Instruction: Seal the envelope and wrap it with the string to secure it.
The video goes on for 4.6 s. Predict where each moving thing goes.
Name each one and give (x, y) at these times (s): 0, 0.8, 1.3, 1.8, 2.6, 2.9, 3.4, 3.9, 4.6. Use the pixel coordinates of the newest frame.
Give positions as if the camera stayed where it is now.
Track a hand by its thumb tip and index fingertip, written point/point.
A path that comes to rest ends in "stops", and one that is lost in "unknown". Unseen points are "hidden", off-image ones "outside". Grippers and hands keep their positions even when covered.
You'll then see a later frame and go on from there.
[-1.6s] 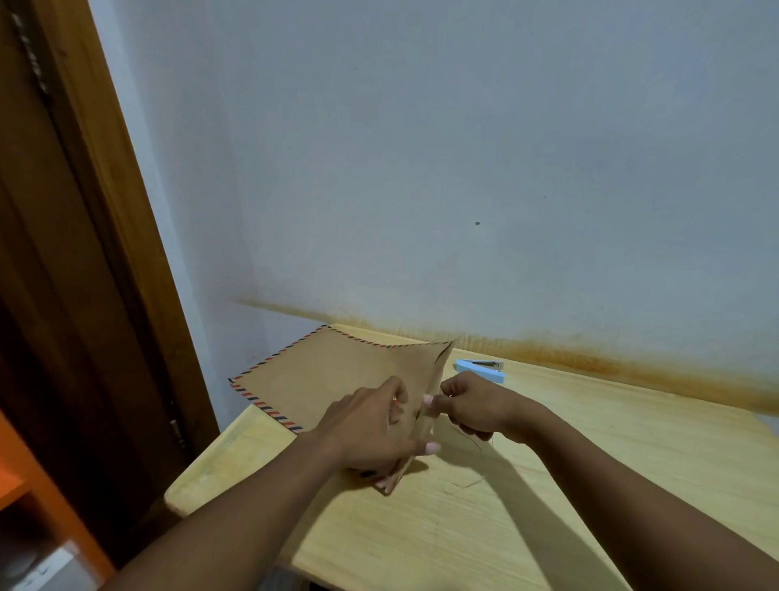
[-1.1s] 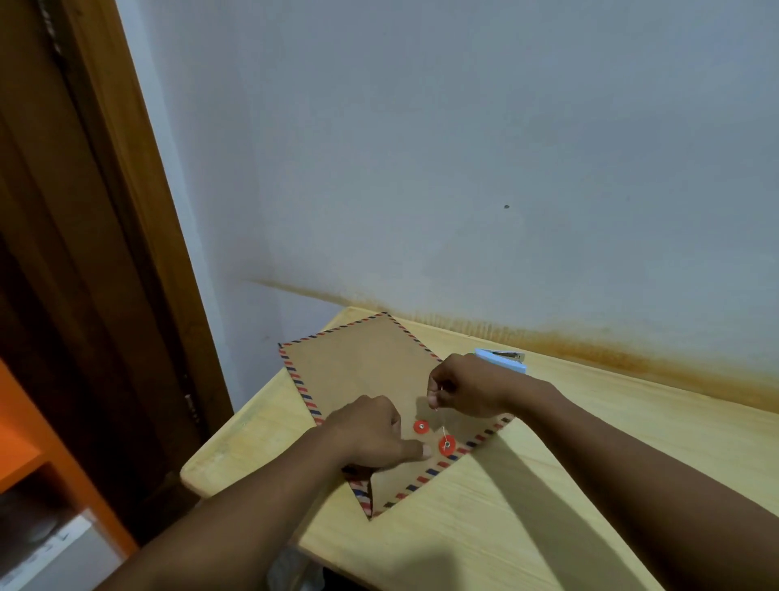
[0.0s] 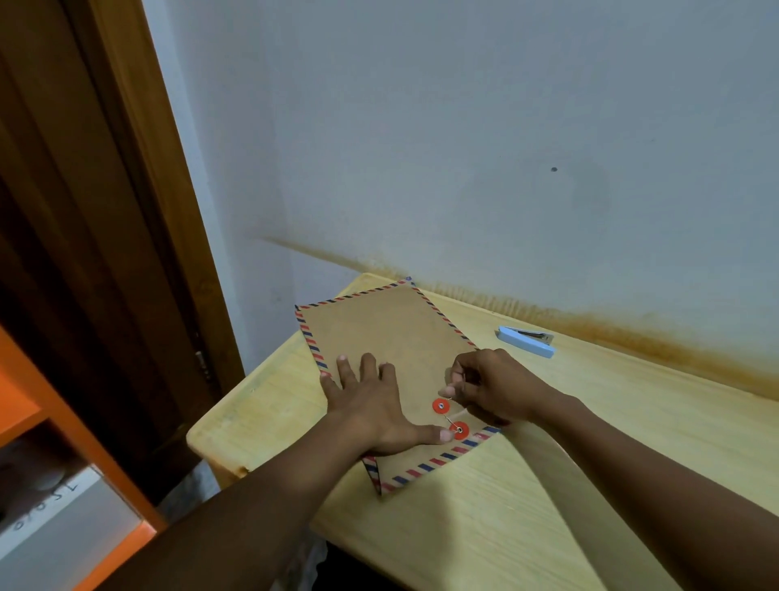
left hand: (451, 432)/(387, 362) (424, 448)/(380, 359) (426, 449)/(382, 359) (458, 429)/(385, 361) (453, 442)/(382, 361) (445, 454)/(384, 362) (445, 457)/(382, 361) (460, 429)/(384, 362) (462, 429)/(382, 362)
right hand: (445, 389)/(457, 391) (458, 441)/(454, 449) (428, 404)/(429, 403) (434, 392)/(444, 391) (469, 444)/(464, 444) (452, 435)/(448, 434) (429, 397)/(422, 400) (428, 392)/(431, 392) (434, 391)/(442, 390)

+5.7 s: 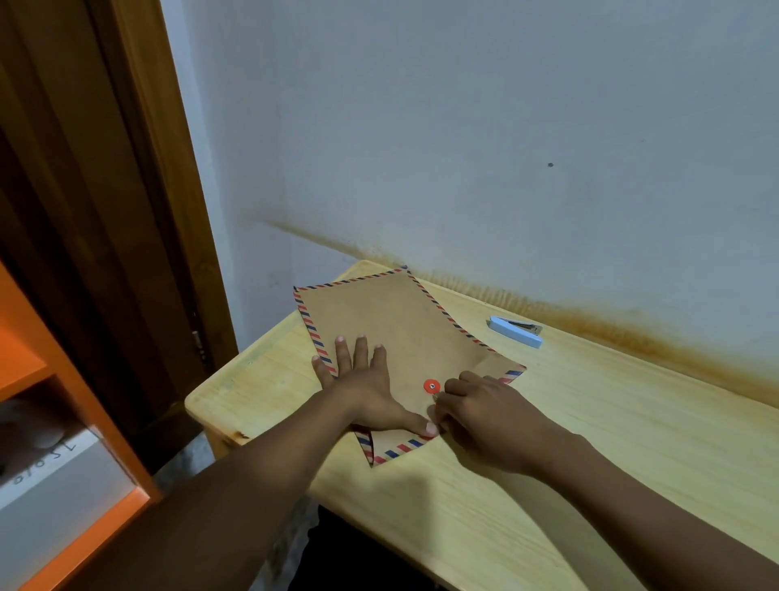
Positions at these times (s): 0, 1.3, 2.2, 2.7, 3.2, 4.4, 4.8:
brown airmail envelope with string closure: (394, 349) (385, 348) (386, 346) (389, 348) (390, 349) (637, 313) (679, 410)
left hand: (432, 428)/(378, 343) (428, 425)/(379, 342) (453, 402)/(379, 346) (443, 411)/(378, 343) (405, 437)/(400, 415) (591, 116)/(591, 101) (632, 253)/(598, 221)
right hand: (441, 421)/(442, 423) (419, 370)/(425, 370) (421, 369)/(430, 369) (469, 363)/(463, 361) (484, 412)/(465, 402) outside outside

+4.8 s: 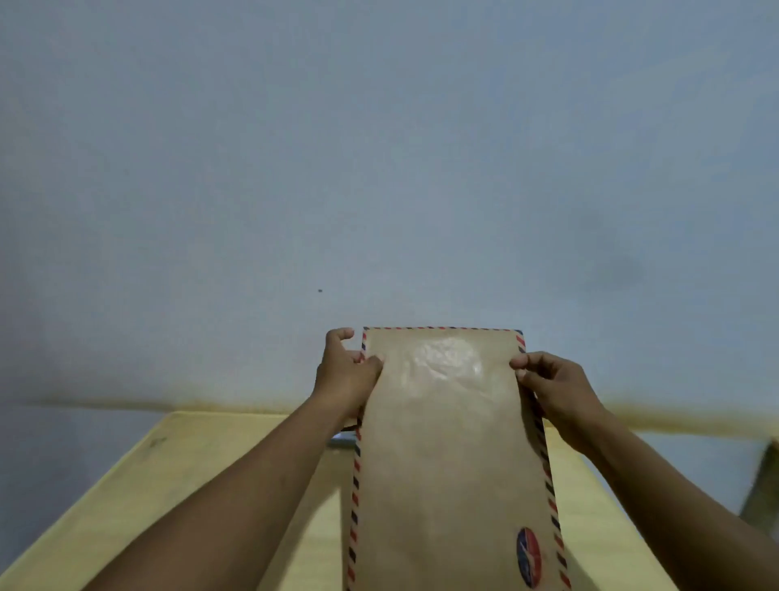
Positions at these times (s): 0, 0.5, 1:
brown airmail envelope with string closure: (450, 469) (454, 516) (443, 515)
left hand: (380, 352)/(355, 331) (411, 485)/(402, 464) (361, 448)/(359, 414)
right hand: (524, 370)/(512, 372) (503, 452)/(489, 446) (429, 485)/(432, 462)

